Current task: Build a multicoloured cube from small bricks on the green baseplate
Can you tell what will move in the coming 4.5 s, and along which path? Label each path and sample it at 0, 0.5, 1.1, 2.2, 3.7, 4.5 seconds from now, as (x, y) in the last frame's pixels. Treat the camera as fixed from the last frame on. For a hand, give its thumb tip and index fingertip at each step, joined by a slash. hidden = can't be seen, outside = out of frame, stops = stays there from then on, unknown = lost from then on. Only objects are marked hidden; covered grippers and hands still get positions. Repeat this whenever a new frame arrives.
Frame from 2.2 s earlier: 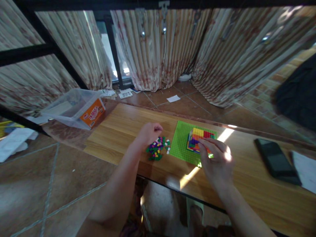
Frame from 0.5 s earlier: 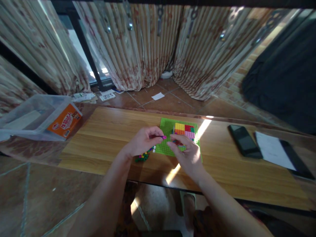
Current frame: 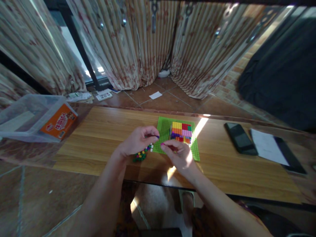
small purple brick: (157, 137) (164, 139) (172, 141) (175, 135) hidden hidden
small magenta brick: (162, 144) (155, 148) hidden hidden hidden hidden
left hand: (158, 139)/(158, 139) (163, 138)/(163, 136) (173, 143)/(174, 139) (173, 135)/(172, 134) (138, 117)/(139, 120) (138, 120)/(139, 122)
right hand: (163, 147)/(161, 148) (156, 148)/(155, 149) (172, 146)/(169, 145) (178, 136)/(177, 137) (150, 155)/(146, 154) (148, 151)/(147, 150)

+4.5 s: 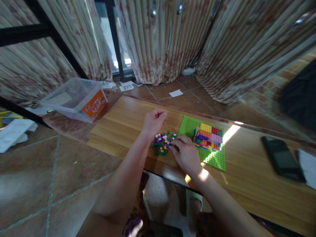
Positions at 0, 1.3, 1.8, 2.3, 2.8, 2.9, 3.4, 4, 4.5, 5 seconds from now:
small purple brick: (170, 144) (203, 137) (206, 136) (206, 137) hidden hidden hidden hidden hidden hidden
small purple brick: hidden hidden hidden hidden hidden hidden hidden (170, 147) (179, 140) (209, 139)
left hand: (166, 114)/(167, 115) (197, 134)/(197, 134) (204, 135)/(199, 133) (204, 137)/(198, 132) (193, 124)/(188, 124) (181, 116)/(180, 118) (167, 113)/(167, 113) (168, 116)/(169, 115) (174, 119)/(174, 118) (191, 130)/(190, 128)
right hand: (170, 146)/(169, 145) (208, 139)/(204, 138) (209, 138)/(208, 138) (208, 139)/(208, 138) (198, 142)/(193, 140) (187, 144)/(181, 143) (167, 144)/(162, 144) (169, 149)/(169, 147) (182, 141)/(179, 140) (212, 140)/(209, 133)

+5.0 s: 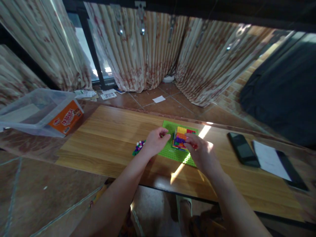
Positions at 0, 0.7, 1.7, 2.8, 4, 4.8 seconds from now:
small purple brick: hidden hidden hidden (144, 143) (171, 137) (185, 139)
left hand: (169, 135)/(169, 133) (183, 139)/(179, 134) (156, 132)/(157, 130) (143, 145)/(146, 145) (173, 134)/(171, 139) unknown
right hand: (187, 143)/(184, 136) (185, 142)/(184, 136) (189, 141)/(187, 138) (181, 143)/(178, 141) (175, 143)/(172, 139) (188, 140)/(186, 138)

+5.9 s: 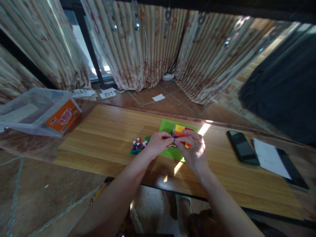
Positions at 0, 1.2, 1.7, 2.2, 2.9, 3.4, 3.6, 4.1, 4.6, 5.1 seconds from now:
left hand: (174, 140)/(174, 141) (175, 138)/(174, 141) (174, 138)/(174, 141) (153, 122)/(154, 127) (139, 120)/(140, 124) (141, 122)/(143, 125) (142, 122)/(143, 125) (144, 123)/(145, 126) stops
right hand: (177, 141)/(176, 142) (180, 140)/(176, 140) (179, 142)/(174, 140) (182, 140)/(179, 137) (145, 150)/(142, 148) (146, 148)/(144, 150) (151, 146)/(148, 146) (146, 152)/(143, 149) (151, 152)/(146, 153) (144, 152)/(143, 153)

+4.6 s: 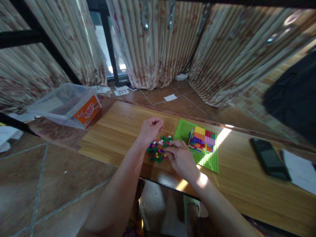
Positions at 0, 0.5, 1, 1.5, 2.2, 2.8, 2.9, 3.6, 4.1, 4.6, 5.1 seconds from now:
small purple brick: hidden (160, 150) (186, 146) (199, 142) (196, 141) (197, 140) (197, 140) hidden hidden hidden hidden
left hand: (164, 122)/(164, 125) (165, 122)/(165, 126) (172, 127)/(172, 130) (191, 137)/(191, 140) (194, 139)/(193, 140) (194, 140)/(193, 139) (194, 140)/(193, 139) (171, 118)/(170, 122) (162, 116)/(162, 120) (159, 118)/(159, 121) (159, 119)/(160, 121)
right hand: (167, 152)/(162, 152) (161, 151)/(159, 152) (187, 148)/(183, 147) (203, 144)/(200, 142) (202, 143)/(199, 145) (201, 144)/(198, 144) (200, 144)/(198, 144) (187, 148)/(184, 147) (156, 156)/(154, 153) (162, 153)/(160, 154) (154, 156)/(151, 155)

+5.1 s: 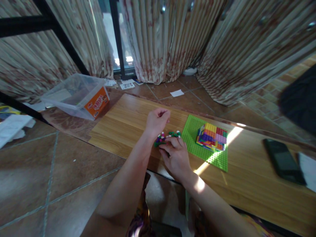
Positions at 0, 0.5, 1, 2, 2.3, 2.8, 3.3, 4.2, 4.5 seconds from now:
small purple brick: (160, 147) (180, 141) (215, 139) (209, 140) (210, 139) (212, 137) (212, 138) hidden hidden
left hand: (170, 113)/(170, 115) (175, 116)/(174, 118) (192, 129)/(192, 131) (202, 134)/(202, 136) (203, 135)/(203, 136) (209, 136)/(204, 135) (208, 137)/(205, 134) (164, 105)/(165, 109) (163, 105)/(163, 109)
right hand: (162, 150)/(159, 149) (182, 143)/(179, 141) (217, 141)/(213, 141) (213, 141)/(208, 143) (214, 140)/(210, 142) (216, 142)/(213, 136) (216, 142)/(211, 137) (164, 144)/(158, 141) (159, 144)/(154, 142)

